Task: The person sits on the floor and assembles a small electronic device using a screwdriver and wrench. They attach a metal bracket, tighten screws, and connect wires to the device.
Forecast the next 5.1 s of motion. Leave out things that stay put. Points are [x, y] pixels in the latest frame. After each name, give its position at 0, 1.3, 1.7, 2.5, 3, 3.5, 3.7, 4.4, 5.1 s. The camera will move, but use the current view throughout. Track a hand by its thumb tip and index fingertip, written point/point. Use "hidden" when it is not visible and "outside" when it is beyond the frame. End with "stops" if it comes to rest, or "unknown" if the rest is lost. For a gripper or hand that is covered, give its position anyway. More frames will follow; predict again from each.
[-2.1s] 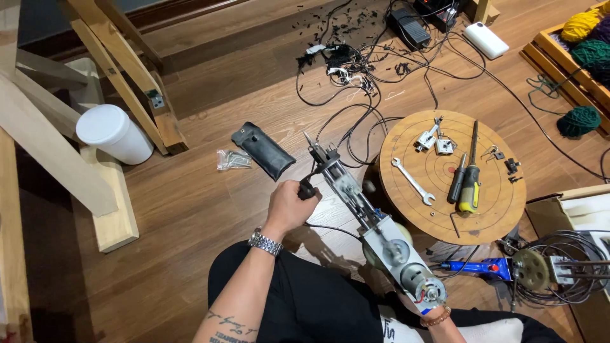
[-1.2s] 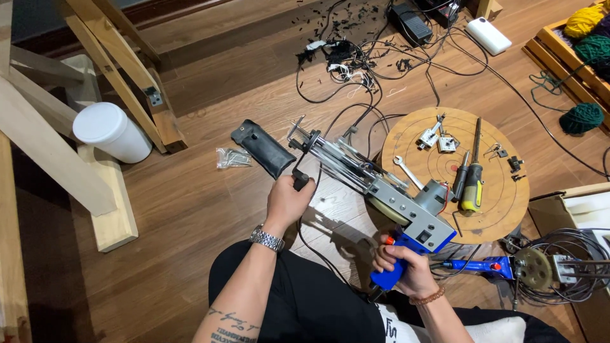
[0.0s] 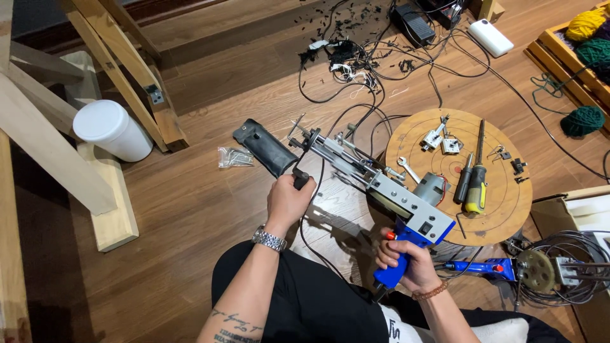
assembled tufting gun with blue grip and black side handle: [389, 195] [358, 177] [308, 146] [316, 122] [316, 124] [308, 126] [307, 125] [305, 121] [309, 128]
black power cable with plug: [357, 129] [357, 129] [357, 129] [357, 129] [357, 129] [348, 132] [342, 132] [351, 125] [350, 141]
left hand: [312, 182]/[303, 198] [292, 164]/[286, 180] [242, 139]/[238, 151] [270, 112]/[269, 117] [282, 117]/[273, 111] [283, 124]/[269, 120] [282, 127]/[270, 122] [282, 128]/[274, 130] [286, 130]/[276, 130]
right hand: [390, 245]/[395, 249] [364, 221]/[359, 211] [351, 175]/[327, 174] [345, 199]/[339, 197] [337, 184]/[335, 184] [335, 153]/[344, 150] [332, 155]/[344, 159] [350, 141]/[345, 144] [330, 171]/[328, 167]

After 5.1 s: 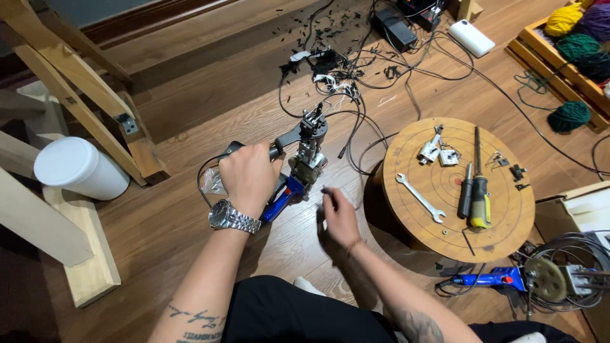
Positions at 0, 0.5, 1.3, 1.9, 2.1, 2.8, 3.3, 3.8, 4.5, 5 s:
assembled tufting gun with blue grip and black side handle: [304, 162] [304, 164] [303, 162] [302, 159] [305, 161] [295, 149] stops
partly disassembled tufting gun with blue grip and gear: [541, 280] [541, 280] [541, 280] [541, 280] [541, 280] [541, 280] [541, 280] [541, 280] [552, 292] [547, 292]
black power cable with plug: [351, 171] [339, 209] [358, 155] [352, 157] [351, 164] [359, 250] stops
left hand: [278, 161]/[267, 162] [280, 161]/[265, 162] [289, 163]/[266, 159] [288, 156]/[266, 158] [291, 158]/[270, 160] [277, 138]/[259, 143] [321, 164]/[309, 145] [425, 254]/[422, 251] [463, 292]/[470, 277] [481, 305]/[475, 285]
right hand: [327, 196]/[325, 190] [319, 253]/[316, 247] [327, 173]/[329, 162] [325, 173]/[322, 166] [324, 181]/[329, 167] [283, 178]/[304, 170] [310, 224]/[312, 212] [499, 297]/[481, 283] [580, 306]/[590, 294] [539, 326]/[533, 323]

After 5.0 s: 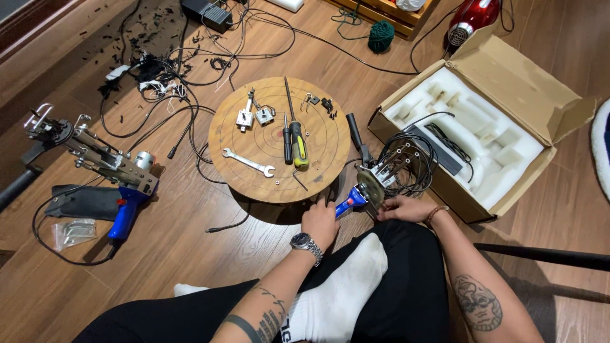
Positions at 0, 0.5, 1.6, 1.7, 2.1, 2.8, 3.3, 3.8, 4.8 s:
partly disassembled tufting gun with blue grip and gear: [370, 189] [373, 187] [310, 248] [302, 252] [276, 250] [278, 260] [266, 275] [259, 250] [261, 239]
left hand: [338, 223]/[330, 209] [349, 218]/[343, 208] [281, 271]/[284, 257] [273, 274]/[276, 260] [249, 273]/[255, 256] [246, 281]/[253, 263] [237, 289]/[242, 274] [238, 273]/[241, 258] [239, 260]/[241, 243]
right hand: [379, 218]/[380, 217] [389, 211]/[391, 214] [363, 243]/[351, 222] [347, 251]/[326, 223] [310, 226]/[299, 232] [269, 225]/[267, 232] [261, 231]/[254, 231] [276, 223]/[265, 218] [280, 219]/[271, 218]

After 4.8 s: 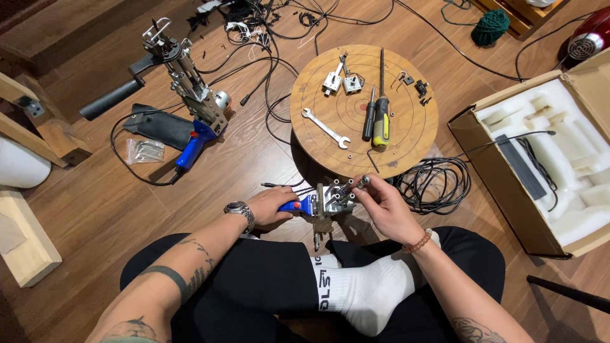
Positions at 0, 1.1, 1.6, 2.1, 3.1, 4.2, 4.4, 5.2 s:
metal slider block with scissor blade: [333, 80] [333, 80] [333, 80] [333, 80] [333, 80] [325, 81] [317, 87] [320, 108]
left hand: [291, 218]/[296, 203] [293, 177]/[294, 165] [286, 145]/[287, 156] [295, 149]/[298, 154] [292, 143]/[294, 147] [289, 141]/[292, 142] [287, 140]/[287, 132] [334, 123]/[323, 101]
right hand: [359, 190]/[351, 186] [351, 184]/[352, 183] [368, 110]/[368, 113] [364, 113]/[363, 115] [341, 95]/[347, 80] [322, 97]/[326, 77] [315, 101]/[318, 77] [329, 134]/[325, 107]

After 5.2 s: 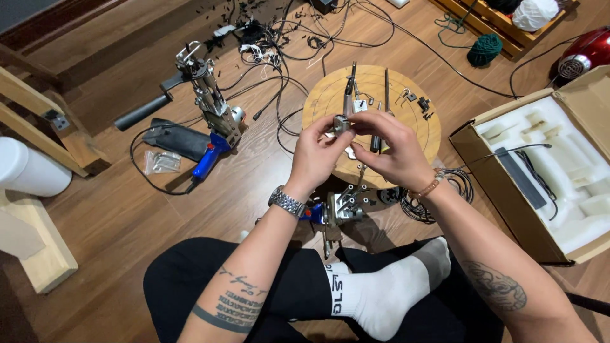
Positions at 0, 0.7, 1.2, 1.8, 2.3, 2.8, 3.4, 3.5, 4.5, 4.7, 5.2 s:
metal slider block with scissor blade: [341, 121] [333, 180] [342, 188] [353, 187] [363, 188] [365, 191] [358, 196] [356, 196] [353, 200] stops
left hand: [356, 134]/[344, 115] [340, 197]/[336, 163] [343, 207]/[341, 172] [356, 207]/[352, 170] [364, 209]/[362, 172] [359, 212]/[360, 178] [353, 214]/[351, 184] [353, 215]/[350, 184] [336, 250]/[332, 243] [334, 238]/[322, 222] [327, 208]/[329, 196]
right hand: [352, 143]/[350, 119] [383, 179]/[379, 165] [374, 192]/[369, 181] [367, 204]/[360, 182] [370, 203]/[363, 180] [370, 199]/[365, 175] [358, 212]/[353, 185] [358, 212]/[352, 186] [352, 216]/[348, 189] stops

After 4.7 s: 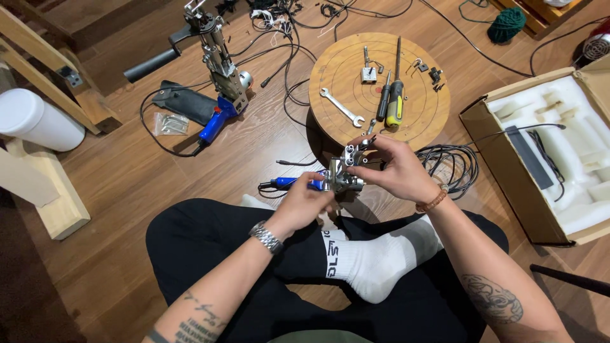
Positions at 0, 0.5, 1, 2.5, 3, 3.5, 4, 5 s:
partly disassembled tufting gun with blue grip and gear: [335, 179] [336, 178] [335, 175] [335, 175] [333, 171] stops
left hand: [332, 196]/[321, 182] [326, 167]/[329, 155] [327, 167]/[325, 152] [318, 172]/[328, 161] [320, 170]/[329, 161] [322, 168]/[330, 156] stops

